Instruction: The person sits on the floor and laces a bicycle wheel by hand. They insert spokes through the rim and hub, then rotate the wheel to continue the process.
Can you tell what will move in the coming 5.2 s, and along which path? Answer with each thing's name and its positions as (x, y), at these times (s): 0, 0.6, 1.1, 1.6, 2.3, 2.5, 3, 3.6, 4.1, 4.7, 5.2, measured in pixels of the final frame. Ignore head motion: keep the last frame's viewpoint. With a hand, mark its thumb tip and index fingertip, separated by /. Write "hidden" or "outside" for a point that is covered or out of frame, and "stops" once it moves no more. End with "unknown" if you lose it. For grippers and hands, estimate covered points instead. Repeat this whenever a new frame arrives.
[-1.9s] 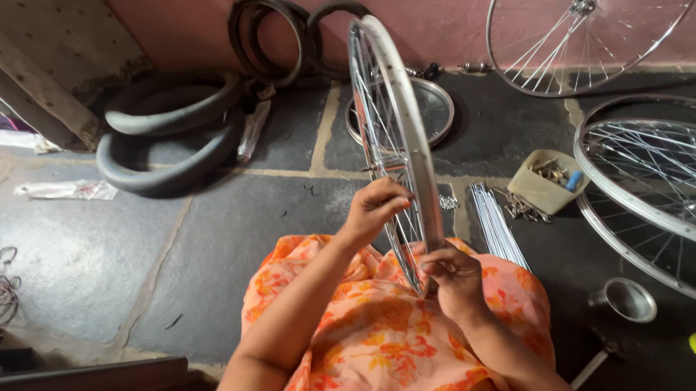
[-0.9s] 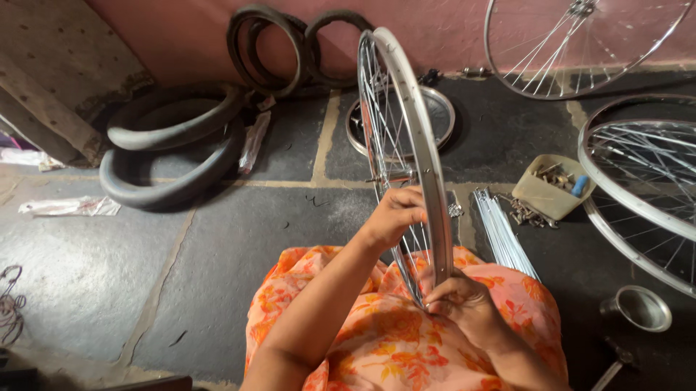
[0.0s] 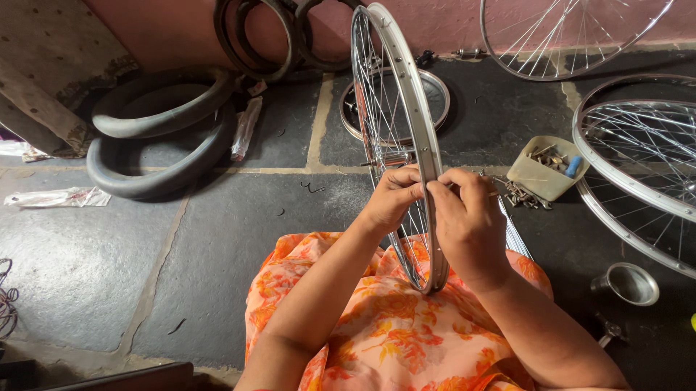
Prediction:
left hand: (425, 190)/(433, 186) (430, 187)/(436, 184) (424, 192)/(431, 182) (424, 191)/(431, 187) (421, 191)/(430, 193) (416, 194)/(424, 188) (414, 196)/(423, 192) (424, 193)/(433, 186) (425, 189)/(443, 181) (432, 220)/(438, 175) (449, 259)/(446, 209)
right hand: (441, 191)/(433, 181) (439, 190)/(438, 182) (437, 203)/(430, 193) (444, 248)/(456, 225) (437, 263)/(443, 237) (436, 263)/(443, 238) (436, 263)/(441, 238) (440, 261)/(447, 237) (439, 260)/(447, 232) (411, 192)/(426, 157) (440, 143)/(435, 136)

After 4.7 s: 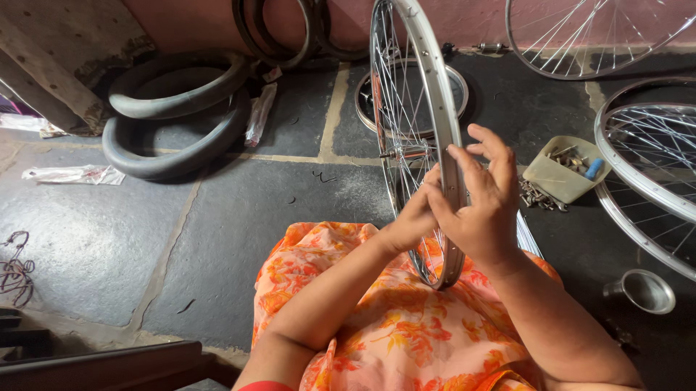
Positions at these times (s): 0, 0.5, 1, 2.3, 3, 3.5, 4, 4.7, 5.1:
partly laced silver bicycle wheel: (414, 147) (415, 149) (408, 150) (392, 123) (399, 132) (414, 132) (382, 140) (379, 134) (375, 134)
thin steel spoke: hidden hidden hidden hidden hidden (546, 218) (553, 183) (438, 183) (465, 161)
left hand: (451, 214)/(460, 169) (465, 255)/(466, 203) (457, 271)/(457, 222) (400, 239)/(401, 197) (355, 243)/(353, 223) (351, 193)/(352, 139) (325, 214)/(317, 165) (322, 220)/(313, 166) (312, 217)/(299, 161)
right hand: (434, 184)/(452, 149) (468, 135)/(464, 128) (432, 44)/(423, 44) (530, 130)/(520, 115) (535, 257)/(540, 259) (580, 247)/(575, 241) (574, 177)/(571, 171) (432, 192)/(445, 164) (468, 164)/(466, 156)

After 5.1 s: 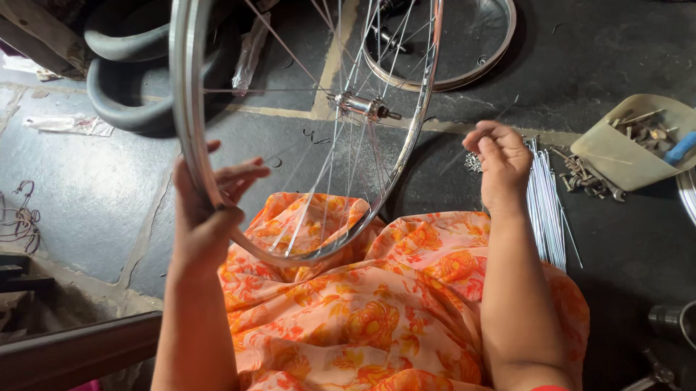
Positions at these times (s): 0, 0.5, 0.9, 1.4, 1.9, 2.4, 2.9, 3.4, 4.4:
partly laced silver bicycle wheel: (332, 100) (323, 100) (328, 99) (336, 103) (341, 104) (343, 103) (349, 103) (358, 107) (366, 108)
thin steel spoke: (478, 135) (473, 139) (470, 137) (471, 151) (471, 160) (472, 156) (477, 157) (439, 131) (432, 127)
left hand: (237, 218)/(211, 143) (207, 215)/(179, 142) (212, 213)/(186, 142) (218, 218)/(194, 148) (224, 221)/(201, 150) (224, 221)/(201, 149) (227, 223)/(205, 151) (240, 231)/(220, 160) (350, 104)/(357, 98)
right hand: (482, 139)/(481, 129) (490, 134)/(479, 129) (475, 139)/(469, 138) (467, 149)/(461, 146) (469, 153)/(460, 152) (471, 152)/(463, 149) (472, 152)/(464, 149) (447, 134)/(442, 132) (414, 130)/(431, 115)

